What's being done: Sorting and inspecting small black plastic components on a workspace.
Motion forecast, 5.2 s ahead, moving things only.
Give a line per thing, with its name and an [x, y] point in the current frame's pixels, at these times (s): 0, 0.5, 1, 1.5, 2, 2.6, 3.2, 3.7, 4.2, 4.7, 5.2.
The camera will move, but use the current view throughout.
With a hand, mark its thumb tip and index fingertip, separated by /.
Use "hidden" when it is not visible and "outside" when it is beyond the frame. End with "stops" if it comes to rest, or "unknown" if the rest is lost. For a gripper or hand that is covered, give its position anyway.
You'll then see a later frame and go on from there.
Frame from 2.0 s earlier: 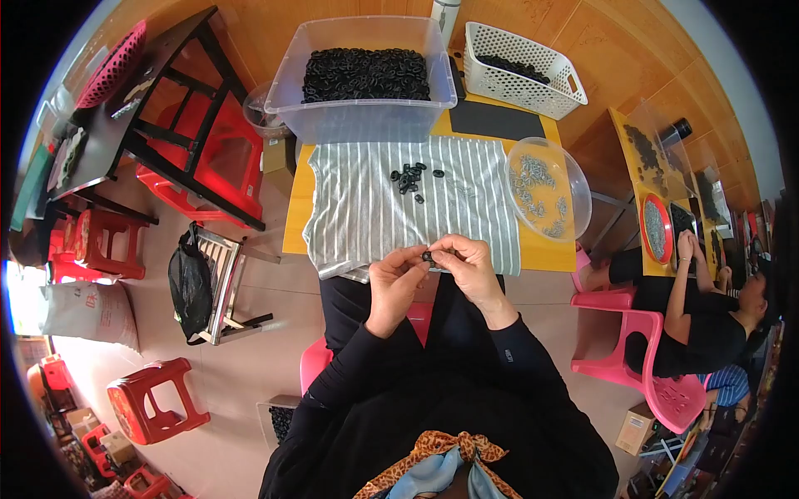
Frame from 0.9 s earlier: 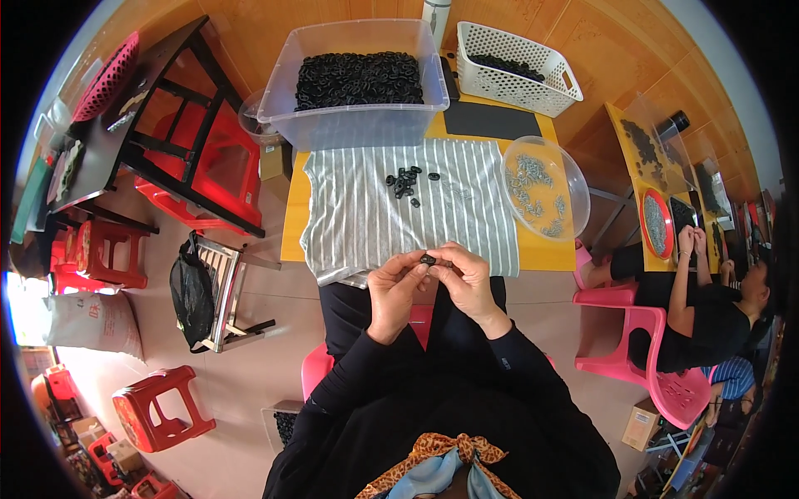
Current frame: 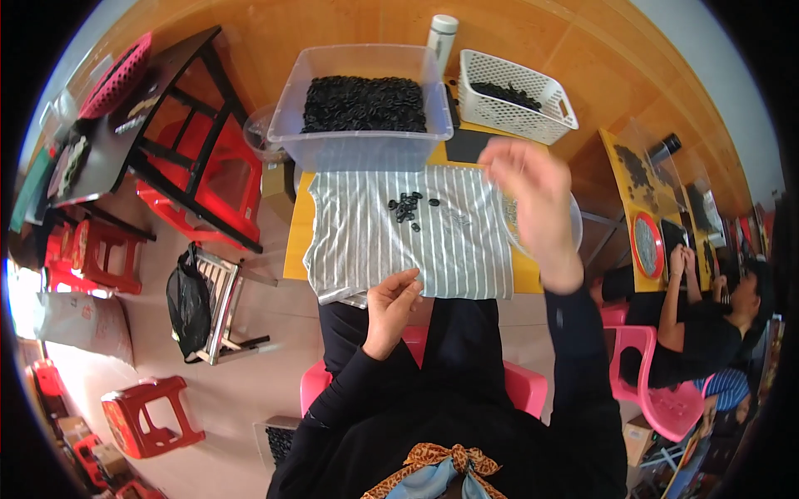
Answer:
small black plastic insert: hidden hidden hidden [420, 225] [418, 275] stops
right hand: [498, 167]/[493, 152] outside/[442, 497] [429, 226]/[428, 222] [423, 229]/[425, 224] [422, 273]/[422, 277] [437, 216]/[435, 213] [427, 271]/[425, 273] [426, 278]/[427, 282] [446, 200]/[446, 194] [437, 235]/[434, 231] [434, 210]/[437, 203]

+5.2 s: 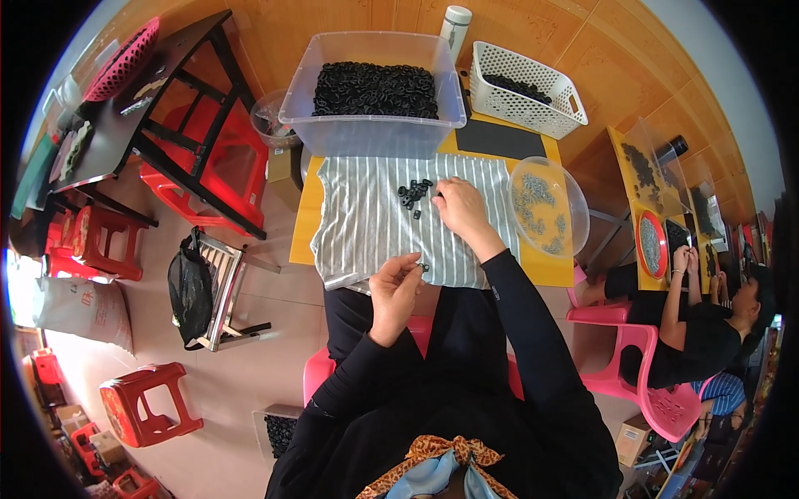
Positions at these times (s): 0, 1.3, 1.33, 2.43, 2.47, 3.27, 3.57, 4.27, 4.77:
black oval plastic shell: [438, 195] [434, 261] [434, 261] [435, 266] [435, 265] [437, 270] hidden hidden hidden
left hand: [418, 269]/[420, 256] [426, 276]/[427, 258] [426, 276]/[427, 258] [425, 274]/[427, 260] [425, 274]/[427, 260] [432, 278]/[433, 263] stops
right hand: [439, 199]/[443, 193] [442, 262]/[440, 258] [442, 262]/[440, 258] [437, 276]/[436, 263] [437, 276]/[437, 263] [444, 276]/[441, 267] [530, 129]/[527, 119] [435, 228]/[429, 219] [434, 228]/[434, 222]

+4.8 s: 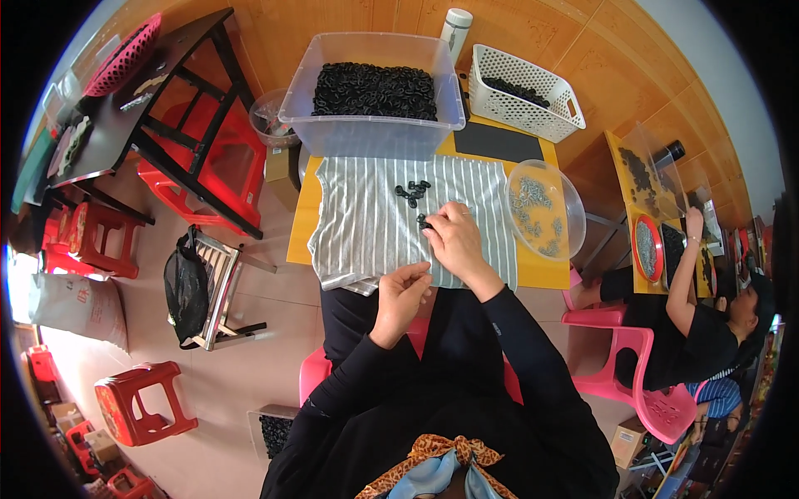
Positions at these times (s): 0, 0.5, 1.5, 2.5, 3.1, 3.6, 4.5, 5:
small black plastic insert: hidden [436, 222] [431, 277] [434, 276] [436, 279] [436, 282] [425, 272] [429, 275]
black oval plastic shell: [426, 226] [423, 239] [423, 239] [423, 239] [423, 239] [423, 239] [425, 246] [452, 250]
right hand: [432, 229]/[432, 223] [444, 225]/[442, 221] [493, 236]/[492, 236] [449, 258]/[449, 260] [446, 274]/[445, 275] [443, 275]/[444, 275] [430, 249]/[434, 245] [453, 253]/[456, 250]

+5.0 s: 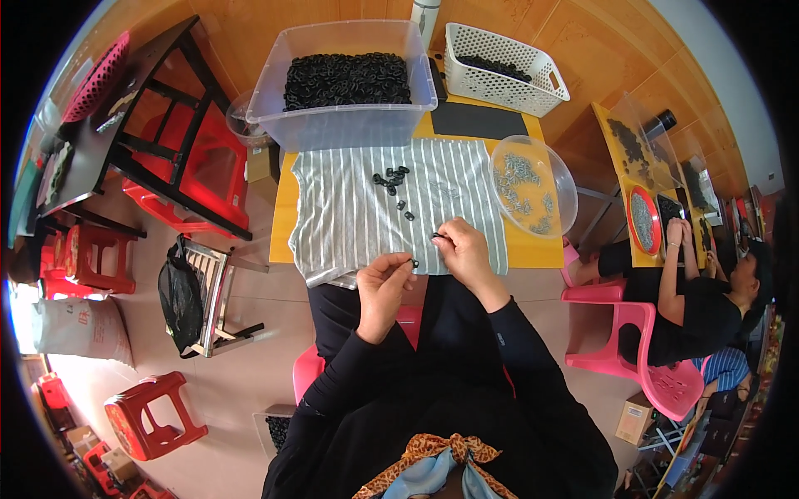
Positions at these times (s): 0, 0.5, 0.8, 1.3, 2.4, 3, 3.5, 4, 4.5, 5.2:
black oval plastic shell: [437, 236] [435, 232] [433, 232] [419, 250] [413, 258] [418, 261] [430, 249] hidden hidden hidden
right hand: [438, 238]/[441, 235] [443, 227]/[439, 220] [446, 230]/[445, 226] [427, 250]/[422, 246] [418, 265]/[414, 252] [423, 269]/[421, 252] [439, 249]/[432, 239] [423, 184]/[418, 178] [396, 203]/[395, 196] [446, 215]/[443, 213]

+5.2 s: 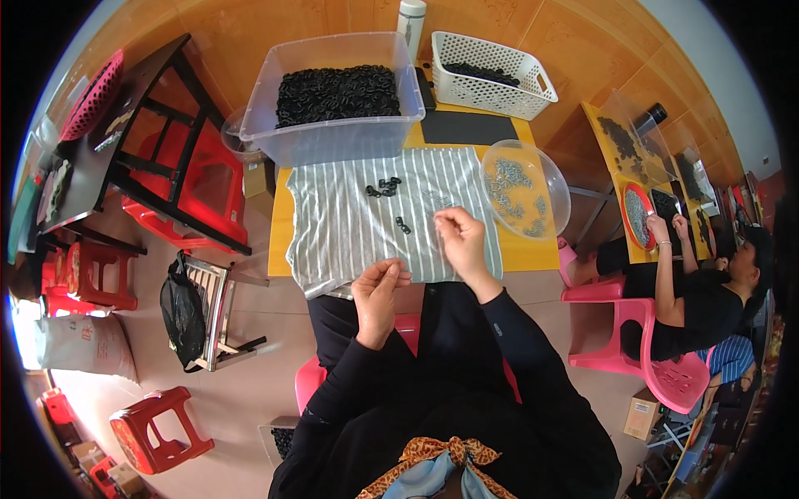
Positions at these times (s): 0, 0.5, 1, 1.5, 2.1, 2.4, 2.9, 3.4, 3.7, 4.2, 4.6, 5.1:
small black plastic insert: hidden hidden hidden hidden hidden [336, 286] hidden hidden hidden hidden [341, 250] hidden
left hand: [394, 267]/[399, 261] [376, 259]/[381, 252] [394, 267]/[399, 261] [397, 268]/[402, 262] [242, 304]/[242, 294] [311, 319]/[313, 315] [366, 295]/[364, 289] [373, 281]/[372, 275] [363, 291]/[361, 285] [307, 320]/[307, 316] [328, 254]/[327, 248] [389, 224]/[395, 214]
right hand: [438, 222]/[435, 221] [450, 231]/[448, 229] [429, 193]/[422, 187] [437, 217]/[434, 207] [456, 232]/[454, 229] [462, 230]/[460, 226] [464, 239]/[463, 236] [462, 244]/[461, 239] [461, 245]/[459, 239] [451, 241]/[449, 237] [442, 237]/[443, 235] [440, 239]/[442, 236]

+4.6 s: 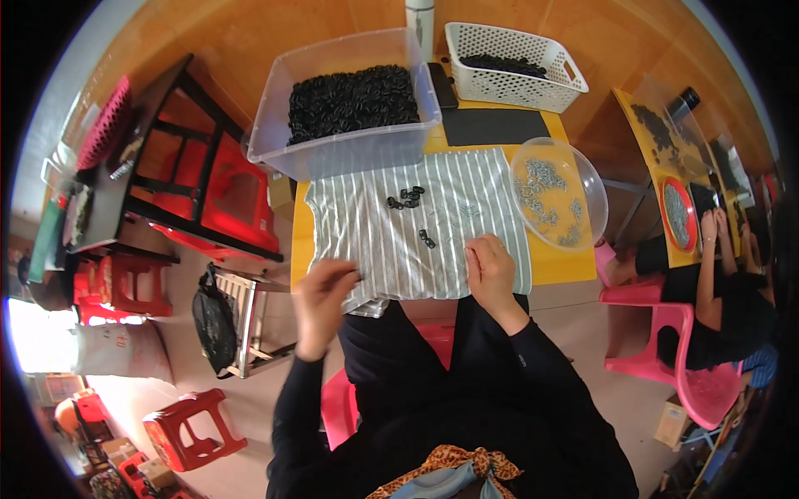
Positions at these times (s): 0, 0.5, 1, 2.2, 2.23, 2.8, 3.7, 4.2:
small black plastic insert: [358, 276] hidden hidden [451, 290] [451, 290] [450, 294] [394, 289] [399, 288]
left hand: [349, 274]/[348, 267] [415, 238]/[420, 227] [411, 234]/[408, 229] [446, 287]/[449, 274] [446, 287]/[449, 275] [446, 290]/[449, 280] [399, 284]/[400, 273] [401, 285]/[403, 275]
right hand: [471, 250]/[473, 248] [470, 251]/[471, 250] [469, 251]/[470, 249] [460, 276]/[458, 277] [460, 277]/[458, 277] [456, 283]/[455, 285] [416, 248]/[409, 242] [436, 259]/[430, 256]

